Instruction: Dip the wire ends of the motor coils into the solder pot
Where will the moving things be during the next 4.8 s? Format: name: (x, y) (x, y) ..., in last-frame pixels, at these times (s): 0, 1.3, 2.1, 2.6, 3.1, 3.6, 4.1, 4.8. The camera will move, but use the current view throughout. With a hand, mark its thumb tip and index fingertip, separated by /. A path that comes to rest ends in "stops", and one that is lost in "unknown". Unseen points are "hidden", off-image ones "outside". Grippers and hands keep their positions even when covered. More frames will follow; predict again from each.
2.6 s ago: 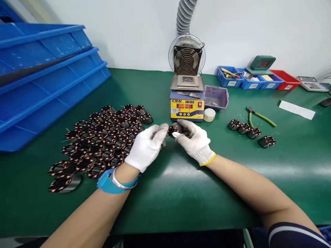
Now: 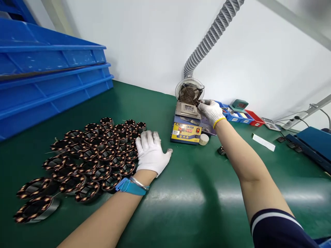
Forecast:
black copper-wound motor coil: (199, 104) (196, 107) (206, 106) (268, 167) (254, 172) stops
black copper-wound motor coil: hidden hidden (168, 145) (174, 156) (176, 158) (176, 159) (175, 159) (179, 157)
left hand: (170, 148)/(157, 132) (175, 149)/(170, 140) (175, 150)/(170, 142) (180, 157)/(176, 151) (179, 163)/(178, 144) (182, 163)/(174, 158) (183, 164)/(173, 160) (184, 161)/(179, 150)
right hand: (199, 105)/(200, 103) (195, 110)/(197, 107) (205, 107)/(205, 106) (267, 167)/(262, 163) (212, 168)/(210, 156) (185, 162)/(179, 155) (185, 162)/(180, 156) (185, 157)/(181, 151)

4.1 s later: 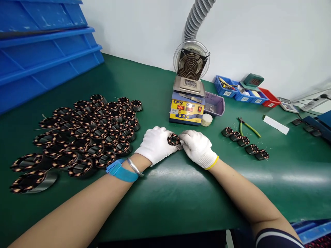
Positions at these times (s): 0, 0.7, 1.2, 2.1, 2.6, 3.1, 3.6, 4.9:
black copper-wound motor coil: (174, 140) (174, 137) (179, 140) (187, 137) (201, 89) (190, 68) (190, 66) (175, 79)
left hand: (182, 145)/(172, 141) (182, 142)/(178, 130) (177, 145)/(176, 149) (183, 147)/(180, 153) (186, 140)/(185, 142) (187, 141)/(185, 143) (187, 141)/(185, 143) (180, 132)/(179, 126)
right hand: (184, 143)/(180, 137) (183, 137)/(180, 130) (181, 142)/(185, 128) (182, 139)/(187, 126) (199, 97)/(205, 81) (193, 81)/(193, 63) (193, 80)/(193, 61) (184, 86)/(187, 72)

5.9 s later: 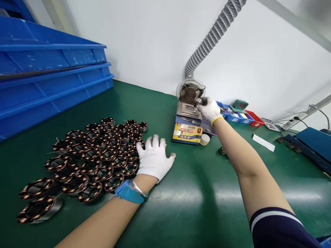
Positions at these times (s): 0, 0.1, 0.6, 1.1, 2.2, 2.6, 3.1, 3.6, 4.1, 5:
black copper-wound motor coil: (199, 103) (198, 102) (193, 104) (192, 104) (240, 154) (263, 178) stops
black copper-wound motor coil: hidden hidden hidden (168, 145) (180, 164) (181, 162) (181, 159) (182, 160) (185, 159) (196, 143)
left hand: (173, 152)/(165, 140) (173, 152)/(165, 140) (181, 154)/(176, 139) (176, 153)/(169, 142) (184, 169)/(181, 154) (185, 166)/(179, 161) (184, 164)/(182, 155) (181, 163)/(182, 157) (179, 155)/(177, 162) (180, 157)/(179, 159)

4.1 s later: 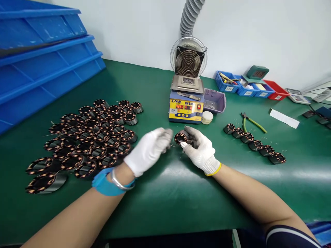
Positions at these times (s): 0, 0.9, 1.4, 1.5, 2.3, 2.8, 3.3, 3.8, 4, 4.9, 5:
black copper-wound motor coil: (181, 138) (192, 120) (193, 67) (190, 69) (180, 87) (175, 126) (194, 70) (193, 73) (192, 71) (234, 140) (248, 152)
left hand: (168, 133)/(169, 141) (172, 135)/(173, 138) (185, 142)/(184, 139) (185, 142)/(184, 139) (176, 129)/(171, 118) (169, 130)/(173, 120) (165, 129)/(152, 113) (166, 130)/(154, 115) (165, 129)/(153, 114) (171, 133)/(167, 124) (174, 136)/(170, 127)
right hand: (182, 144)/(185, 128) (190, 123)/(194, 108) (193, 74)/(192, 60) (191, 77)/(189, 63) (179, 90)/(180, 76) (171, 120)/(177, 126) (192, 71)/(194, 68) (189, 75)/(192, 72) (189, 74)/(192, 70) (238, 139)/(233, 136) (252, 151)/(249, 149)

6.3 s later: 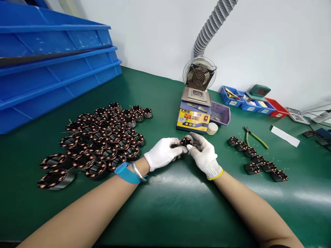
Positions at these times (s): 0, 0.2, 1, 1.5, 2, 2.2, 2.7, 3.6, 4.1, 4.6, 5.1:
black copper-wound motor coil: (187, 143) (187, 141) (187, 142) (205, 97) (202, 87) (202, 87) (189, 109) (211, 85) (207, 88) (207, 87) (215, 91)
left hand: (187, 149)/(181, 153) (180, 145)/(172, 152) (187, 148)/(181, 156) (193, 151)/(190, 154) (191, 149)/(190, 153) (191, 149)/(190, 152) (185, 139)/(178, 125) (188, 146)/(180, 128) (188, 146)/(182, 128) stops
right hand: (188, 146)/(190, 134) (189, 145)/(190, 133) (188, 147)/(190, 133) (205, 100)/(208, 87) (201, 91)/(201, 82) (201, 91)/(201, 83) (187, 108)/(193, 97) (208, 86)/(211, 83) (204, 91)/(207, 86) (204, 89)/(207, 84) (217, 93)/(217, 89)

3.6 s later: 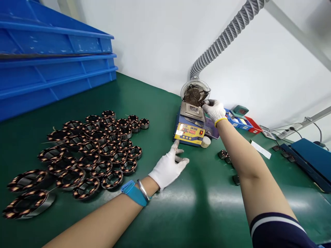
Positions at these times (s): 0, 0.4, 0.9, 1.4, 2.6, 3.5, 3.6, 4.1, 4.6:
black copper-wound motor coil: (206, 104) (202, 105) (202, 104) (210, 110) (239, 174) stops
black copper-wound motor coil: hidden hidden hidden hidden (144, 156) (178, 163) (179, 163) (183, 161) (187, 169)
left hand: (187, 159)/(178, 141) (186, 159)/(180, 141) (187, 160)/(180, 142) (187, 160)/(181, 143) (155, 160)/(145, 156) (183, 168)/(176, 158) (182, 168)/(178, 159) (184, 167)/(184, 158) (177, 169)/(175, 176)
right hand: (204, 105)/(206, 103) (200, 108)/(202, 104) (200, 106)/(202, 102) (213, 113)/(211, 109) (187, 196)/(182, 181) (189, 163)/(186, 154) (188, 162)/(184, 155) (185, 167)/(188, 153) (188, 174)/(191, 160)

